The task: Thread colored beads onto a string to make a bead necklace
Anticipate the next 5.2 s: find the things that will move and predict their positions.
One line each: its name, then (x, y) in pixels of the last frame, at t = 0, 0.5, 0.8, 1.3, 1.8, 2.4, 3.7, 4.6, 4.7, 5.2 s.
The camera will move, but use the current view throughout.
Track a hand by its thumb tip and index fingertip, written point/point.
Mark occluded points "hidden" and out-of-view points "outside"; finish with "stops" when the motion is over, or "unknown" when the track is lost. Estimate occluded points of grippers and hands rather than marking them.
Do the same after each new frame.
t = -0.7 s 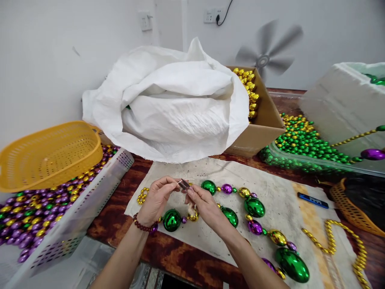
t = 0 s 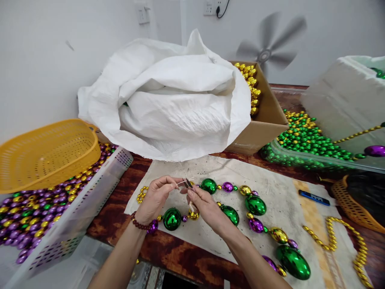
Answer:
green, purple and gold bead necklace: (229, 215) (232, 214) (235, 213) (234, 214) (238, 214) (233, 216) (231, 214) (227, 217) stops
small thread snips: (189, 186) (189, 189) (192, 187) (236, 176) (279, 195) stops
blue lighter: (314, 197) (314, 197) (314, 197) (314, 197) (309, 191) (258, 182) (189, 185) (270, 177) (287, 185) (301, 205)
left hand: (178, 184)/(177, 189) (182, 185)/(181, 190) (186, 184)/(184, 188) (188, 179)/(187, 182) (187, 175)/(185, 177) (183, 179)/(185, 183) (178, 183)/(177, 188) (174, 175)/(175, 177) (171, 172)/(172, 173) (153, 163)/(155, 165)
right hand: (186, 188)/(185, 199) (190, 190)/(184, 197) (194, 190)/(189, 198) (238, 179)/(236, 181) (311, 195)/(301, 189) (251, 184)/(244, 180) (190, 175)/(190, 193) (263, 178)/(263, 178) (280, 185)/(282, 188) (249, 180)/(247, 177)

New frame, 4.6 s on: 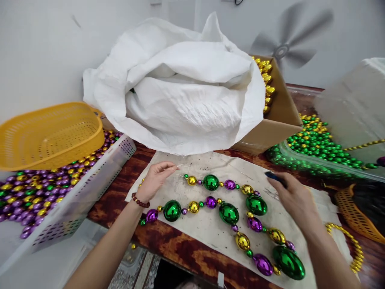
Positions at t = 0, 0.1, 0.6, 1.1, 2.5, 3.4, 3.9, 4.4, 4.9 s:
green, purple and gold bead necklace: (229, 214) (228, 213) (229, 214) (207, 209) (210, 206) (226, 217) (224, 222) (228, 220) (225, 229)
blue lighter: (276, 177) (291, 188) (303, 207) stops
left hand: (178, 168)/(179, 170) (174, 164)/(176, 166) (157, 154)/(158, 156) (161, 166)/(164, 167) (140, 193)/(141, 197) (139, 204)/(137, 206) (151, 200)/(148, 201) (152, 204)/(151, 204) (135, 215)/(142, 213)
right hand: (268, 178)/(267, 178) (284, 187)/(284, 190) (253, 180)/(251, 176) (167, 174)/(164, 168) (202, 180)/(200, 179) (152, 225)/(155, 220) (156, 204)/(146, 195) (167, 196)/(167, 194) (196, 176)/(192, 175)

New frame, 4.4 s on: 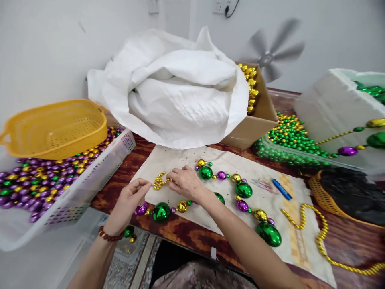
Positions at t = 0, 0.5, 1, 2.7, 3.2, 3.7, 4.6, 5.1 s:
green, purple and gold bead necklace: (218, 199) (215, 204) (210, 221) (207, 223) (207, 221) (207, 221) (243, 233) (230, 232)
small thread snips: (263, 185) (263, 185) (263, 185) (263, 185) (263, 185) (263, 185) (264, 184) (286, 179)
left hand: (154, 186)/(152, 189) (143, 187)/(148, 186) (103, 203)/(118, 207) (176, 165)/(174, 168) (196, 167)/(193, 170) (187, 162)/(182, 164) (257, 155)/(246, 151) (223, 137)/(218, 133)
right hand: (166, 183)/(166, 182) (192, 166)/(188, 166) (212, 135)/(206, 141) unknown

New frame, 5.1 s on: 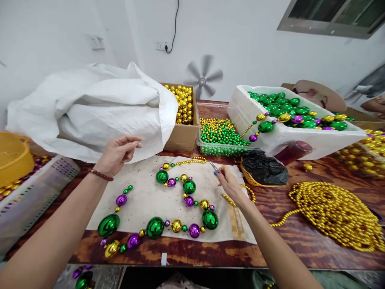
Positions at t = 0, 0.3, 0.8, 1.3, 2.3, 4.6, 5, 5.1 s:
small thread snips: (215, 169) (193, 169) (152, 175) (146, 173) (157, 165) (220, 170) (219, 171) (217, 168)
left hand: (142, 145)/(142, 142) (139, 158)/(139, 154) (137, 165)/(136, 162) (129, 165)/(130, 162) (125, 191)/(128, 192) (36, 197)/(33, 196) (131, 187)/(126, 190) (131, 188)/(126, 190)
right hand: (217, 173)/(215, 174) (197, 174)/(193, 175) (156, 176)/(158, 173) (151, 176)/(152, 176) (159, 169)/(159, 169) (219, 171)/(220, 172) (218, 170)/(221, 171) (213, 166)/(214, 166)

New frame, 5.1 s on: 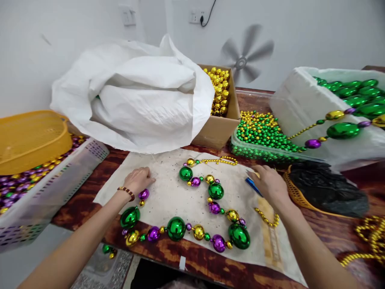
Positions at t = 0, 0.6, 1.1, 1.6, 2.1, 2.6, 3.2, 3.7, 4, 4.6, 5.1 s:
green, purple and gold bead necklace: (176, 227) (177, 227) (177, 226) (175, 224) outside hidden (121, 278) (146, 239) (152, 233) (160, 227) (159, 226)
small thread snips: (253, 174) (258, 180) stops
left hand: (154, 179)/(149, 180) (140, 169)/(135, 171) (122, 161)/(114, 171) (126, 159)/(120, 164) (117, 136)/(110, 141) (112, 128)/(110, 134) (88, 159)/(96, 164) (105, 163)/(115, 166) (99, 163)/(111, 171) (110, 164)/(118, 171) (101, 167)/(106, 166)
right hand: (247, 171)/(248, 170) (210, 156)/(207, 158) (204, 160)/(202, 161) (211, 140)/(211, 143) unknown

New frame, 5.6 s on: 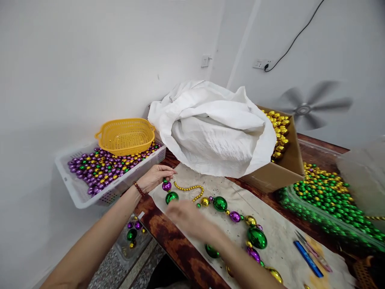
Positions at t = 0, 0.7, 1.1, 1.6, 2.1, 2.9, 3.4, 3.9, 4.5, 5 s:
green, purple and gold bead necklace: (213, 249) (213, 245) (214, 245) (214, 244) (214, 243) (214, 243) (214, 244) (214, 243) (216, 242) (219, 247)
left hand: (176, 175)/(177, 174) (176, 184)/(179, 184) (179, 183)/(183, 184) (178, 180)/(179, 181) (181, 183)/(182, 184) (165, 167)/(165, 165) (179, 184)/(179, 185) (176, 179)/(175, 184) (185, 168)/(181, 175) (188, 163)/(184, 170)
right hand: (168, 222)/(171, 227) (176, 187)/(172, 187) (177, 190)/(176, 195) (181, 191)/(180, 194) (179, 186)/(177, 188) (200, 184)/(199, 190) (206, 181)/(204, 183) (217, 187)/(217, 192) (198, 176)/(201, 182) (208, 188)/(212, 195)

